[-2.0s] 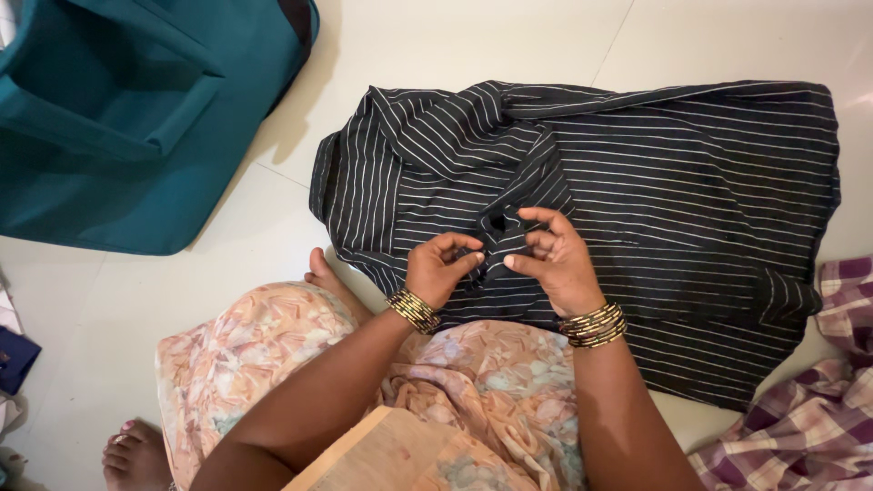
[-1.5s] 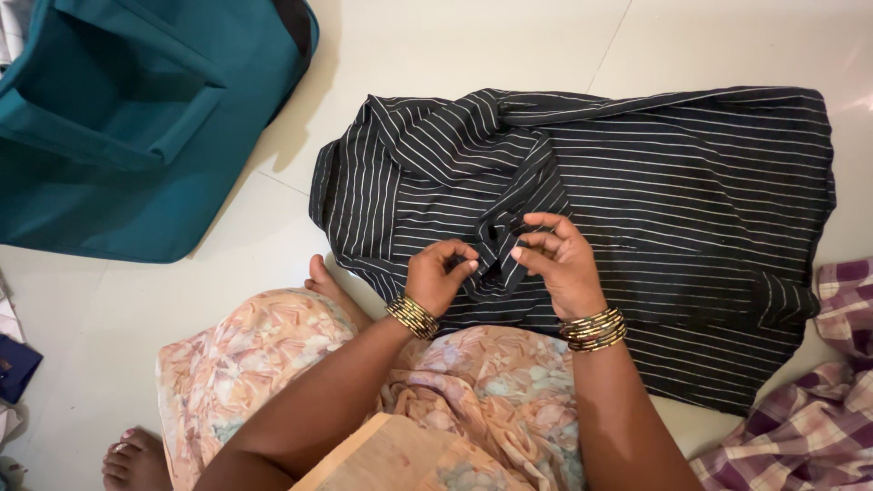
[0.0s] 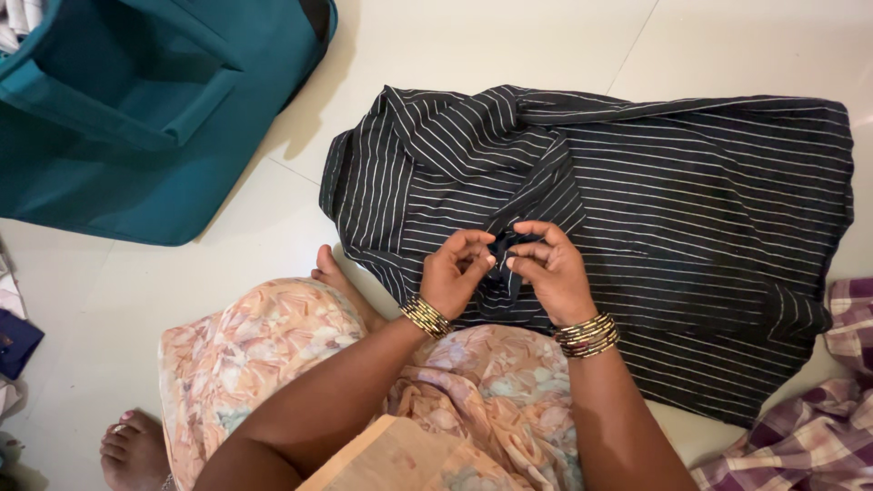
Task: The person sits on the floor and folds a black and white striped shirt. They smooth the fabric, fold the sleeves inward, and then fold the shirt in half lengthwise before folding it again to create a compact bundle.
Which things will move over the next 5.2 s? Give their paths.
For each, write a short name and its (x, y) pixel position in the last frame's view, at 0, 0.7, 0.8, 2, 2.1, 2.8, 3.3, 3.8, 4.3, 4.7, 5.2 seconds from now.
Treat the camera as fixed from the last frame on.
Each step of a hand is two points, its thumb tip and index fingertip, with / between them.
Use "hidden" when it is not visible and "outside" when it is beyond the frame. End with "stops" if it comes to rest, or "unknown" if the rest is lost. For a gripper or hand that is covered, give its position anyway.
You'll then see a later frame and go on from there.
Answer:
black and white striped shirt: (597, 236) (597, 236) (597, 236) (599, 235) (597, 235) (595, 232) (598, 233) (602, 235) (589, 224) (569, 210) (564, 199)
left hand: (490, 260)/(491, 238) (490, 262)/(489, 240) (491, 263)/(490, 241) (482, 266)/(459, 246) (485, 267)/(461, 246) (492, 266)/(473, 227) (487, 255)/(474, 222) (494, 252)/(501, 249) (449, 149)/(478, 139) (376, 123)/(420, 133) (400, 84)/(438, 80)
right hand: (510, 262)/(516, 229) (510, 264)/(518, 228) (507, 267)/(516, 226) (494, 277)/(499, 232) (496, 275)/(502, 229) (510, 264)/(512, 229) (497, 307)/(512, 224) (742, 252)/(744, 211) outside (824, 243)/(831, 232) (777, 218)/(800, 223)

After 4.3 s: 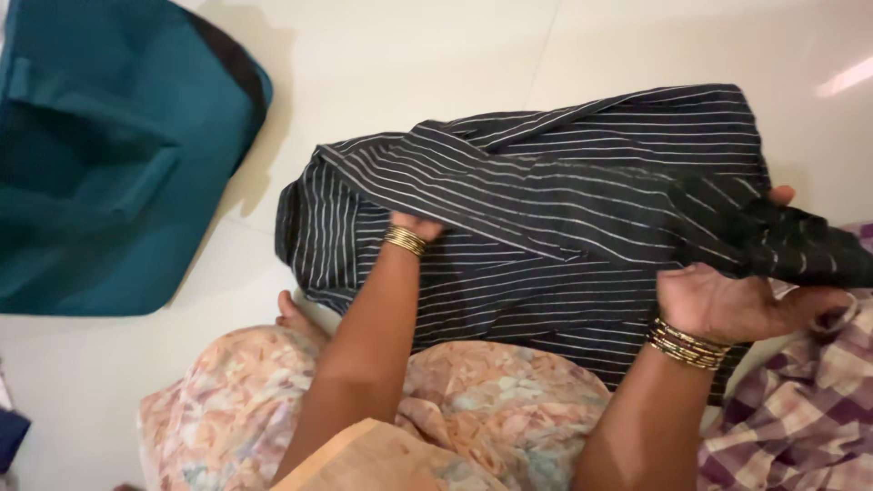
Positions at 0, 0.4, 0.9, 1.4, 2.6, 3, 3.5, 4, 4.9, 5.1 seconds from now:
black and white striped shirt: (535, 243) (519, 231) (512, 221) (508, 222) (506, 225) (508, 214) (525, 199) (541, 180) stops
left hand: (403, 187)/(430, 174) (330, 172)/(376, 175) (346, 135)/(383, 126) (341, 143)/(384, 127) (341, 148)/(388, 133) (342, 166)/(348, 167) (517, 137)/(512, 100) (615, 164)/(608, 149) (637, 179)/(646, 147) (654, 186)/(671, 169)
right hand: (830, 295)/(772, 207) (740, 232)/(747, 221) (700, 214)/(723, 215) (730, 232)/(777, 228) (671, 211)/(699, 205) (564, 228)/(598, 200) (531, 244)/(548, 210) (530, 243)/(547, 209) (534, 244)/(544, 219) (538, 241)/(548, 219)

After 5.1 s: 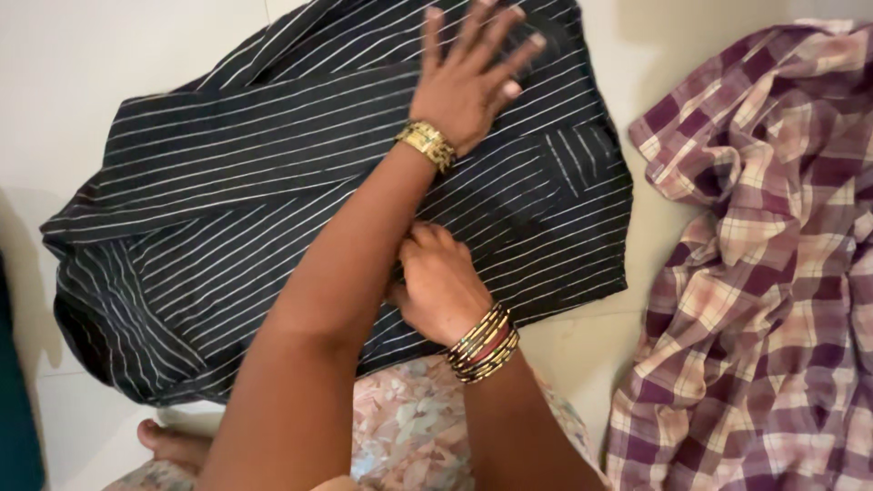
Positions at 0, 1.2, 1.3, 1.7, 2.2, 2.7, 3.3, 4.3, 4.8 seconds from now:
black and white striped shirt: (362, 184) (383, 187) (384, 186) (383, 190) (383, 188) (393, 179) (357, 176) (346, 169) (366, 163)
left hand: (522, 94)/(538, 49) (475, 54)/(483, 55) (490, 91)/(499, 48) (488, 68)/(477, 37) (516, 59)/(517, 54) (363, 85)/(357, 82) (238, 124)/(213, 94) (501, 95)/(492, 34) (474, 54)/(459, 32)
right hand: (393, 290)/(395, 245) (374, 282)/(385, 223) (375, 285)/(382, 228) (376, 293)/(384, 235) (382, 288)/(389, 231) (379, 284)/(388, 222) (394, 289)/(411, 228) (388, 297)/(396, 234) (397, 292)/(402, 229)

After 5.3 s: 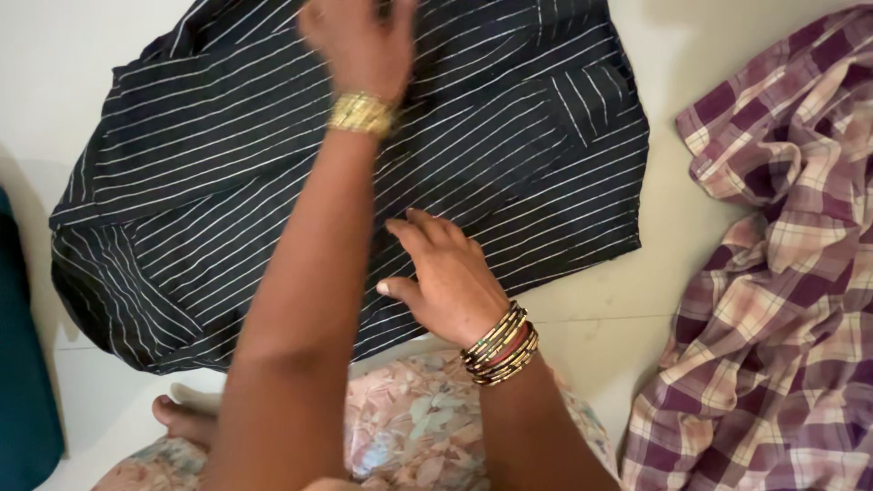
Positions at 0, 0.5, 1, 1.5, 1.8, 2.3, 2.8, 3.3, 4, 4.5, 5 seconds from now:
black and white striped shirt: (366, 140) (350, 138) (339, 161) (343, 202) (347, 225) (311, 199) (296, 180) (324, 222) (326, 246) (325, 236) (335, 250)
left hand: outside/(391, 9) (336, 76)/(284, 28) (326, 218)/(273, 169) (321, 284)/(269, 238) (278, 282)/(231, 241) (188, 252)/(135, 220) (166, 233)/(113, 202) (301, 330)/(255, 287) (324, 370)/(270, 324) (324, 351)/(263, 297) (331, 364)/(272, 312)
right hand: (385, 287)/(394, 219) (387, 285)/(398, 217) (407, 274)/(425, 210) (356, 275)/(366, 221) (365, 274)/(390, 217) (366, 246)/(396, 186) (394, 200)/(444, 135) (425, 222)/(464, 157) (440, 270)/(475, 166) (435, 277)/(475, 170) (440, 292)/(478, 184)

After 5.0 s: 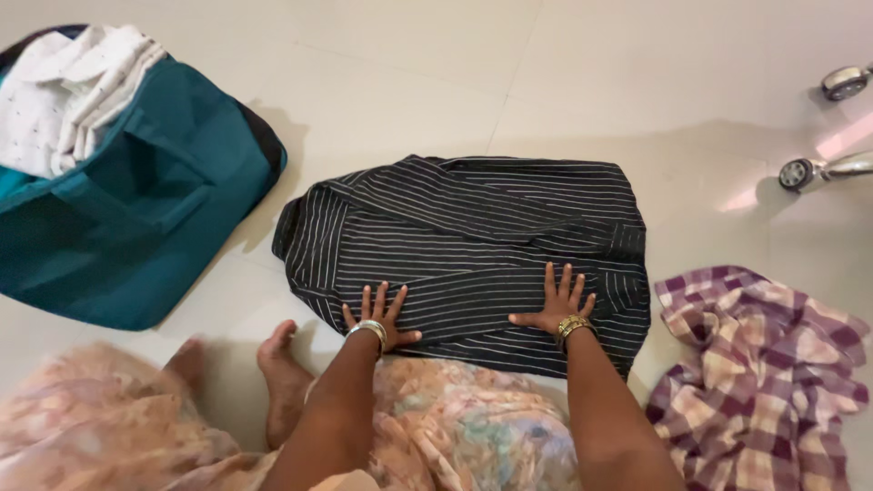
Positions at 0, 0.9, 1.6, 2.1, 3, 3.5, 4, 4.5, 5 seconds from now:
left hand: (424, 336)/(405, 289) (400, 356)/(390, 296) (439, 270)/(443, 271) (463, 206)/(452, 209) (360, 173)/(384, 168) (350, 177)/(373, 182) (405, 248)/(384, 231) (423, 259)/(407, 236) (419, 300)/(412, 272)
right hand: (510, 323)/(551, 265) (526, 326)/(565, 282) (601, 233)/(603, 241) (611, 203)/(619, 177) (623, 234)/(627, 239) (612, 239)/(614, 242) (556, 235)/(573, 228) (534, 247)/(570, 227) (506, 284)/(531, 243)

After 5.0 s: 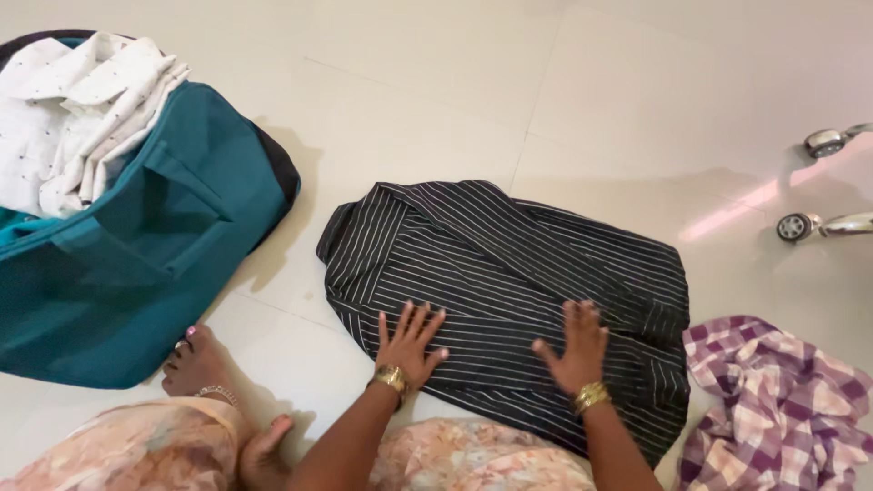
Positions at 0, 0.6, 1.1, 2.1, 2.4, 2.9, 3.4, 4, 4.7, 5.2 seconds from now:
black and white striped shirt: (511, 311) (503, 317) (507, 317) (506, 324) (506, 324) (506, 324) (498, 316) (504, 313) (512, 294) (515, 276)
left hand: (445, 348)/(438, 312) (440, 359)/(433, 323) (403, 368)/(397, 341) (206, 338)/(191, 324) (227, 341)/(212, 325) (416, 321)/(403, 306) (442, 341)/(428, 321) (435, 350)/(431, 321) (450, 271)/(441, 266) (470, 306)/(475, 286)
right hand: (538, 343)/(571, 302) (588, 416)/(614, 387) (593, 426)/(626, 399) outside/(627, 477) outside/(627, 480) outside/(621, 480) outside outside outside (701, 384)/(721, 355)

